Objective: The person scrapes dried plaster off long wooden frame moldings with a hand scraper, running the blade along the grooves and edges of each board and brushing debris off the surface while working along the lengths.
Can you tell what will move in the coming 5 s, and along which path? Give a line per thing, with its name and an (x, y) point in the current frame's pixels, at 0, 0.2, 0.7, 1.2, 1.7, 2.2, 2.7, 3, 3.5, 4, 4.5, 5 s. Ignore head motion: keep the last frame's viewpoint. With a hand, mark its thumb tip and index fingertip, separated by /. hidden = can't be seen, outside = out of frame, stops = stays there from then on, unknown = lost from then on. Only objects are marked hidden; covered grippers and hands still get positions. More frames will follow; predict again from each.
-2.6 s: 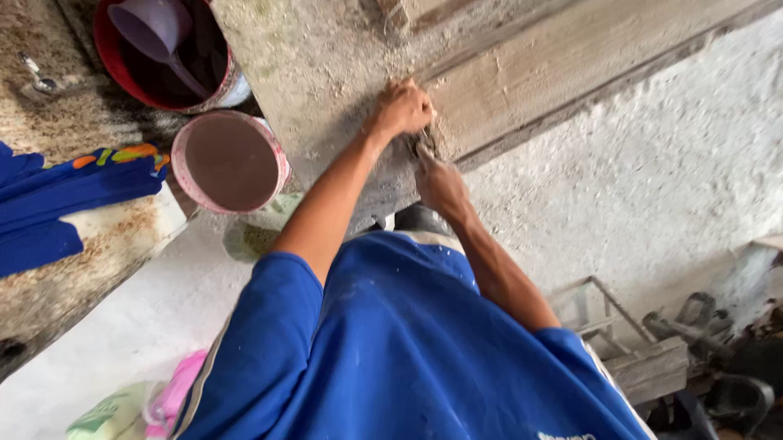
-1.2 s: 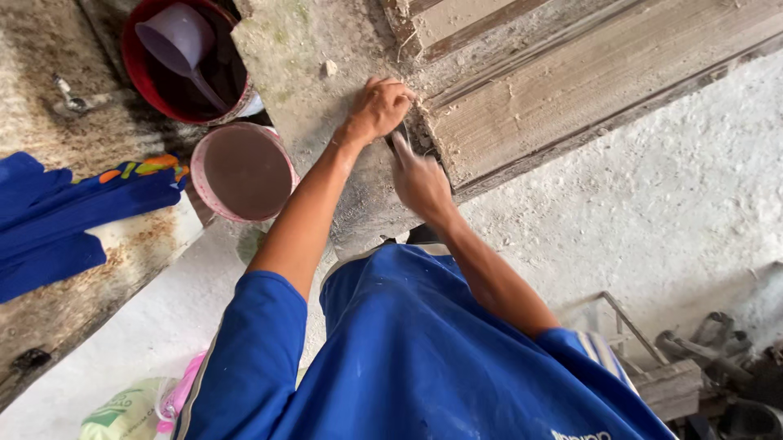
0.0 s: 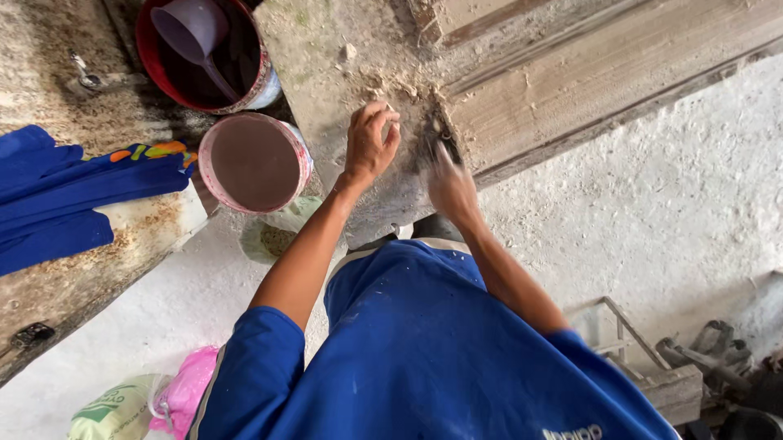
hand scraper with dark handle: (440, 147) (413, 168) (446, 206) (416, 167) (446, 215) (476, 206) (484, 166) (501, 153) (443, 190) (499, 180) (490, 168) (468, 196)
left hand: (395, 124)/(394, 115) (401, 111)/(402, 100) (403, 69)/(407, 68) (396, 93)/(390, 90) (441, 141)/(425, 124) (420, 154)/(414, 169) (426, 168)/(419, 162) (416, 174)/(412, 178) (456, 148)/(456, 113) (447, 152)/(448, 120) (501, 119)/(506, 76) (496, 134)/(500, 92)
right hand: (432, 174)/(438, 149) (415, 185)/(415, 160) (439, 222)/(443, 198) (407, 177)/(414, 151) (438, 238)/(450, 223) (474, 212)/(479, 191) (488, 191)/(471, 170) (510, 164)/(491, 153) (446, 198)/(439, 186) (517, 160)/(522, 157) (513, 148)/(511, 144) (488, 179)/(493, 173)

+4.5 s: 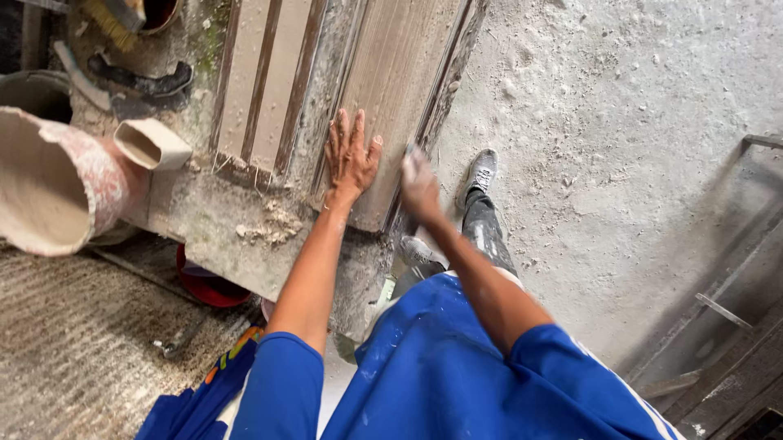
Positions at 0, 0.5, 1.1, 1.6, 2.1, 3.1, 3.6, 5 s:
hand scraper with dark handle: (410, 177) (415, 212) (439, 155) (457, 107) outside outside outside outside
left hand: (381, 136)/(357, 104) (390, 148)/(367, 117) (396, 107)/(367, 79) outside (438, 3)/outside outside outside outside
right hand: (407, 149)/(412, 142) (415, 187)/(424, 173) (440, 122)/(440, 116) (456, 75)/(462, 62) outside outside outside outside

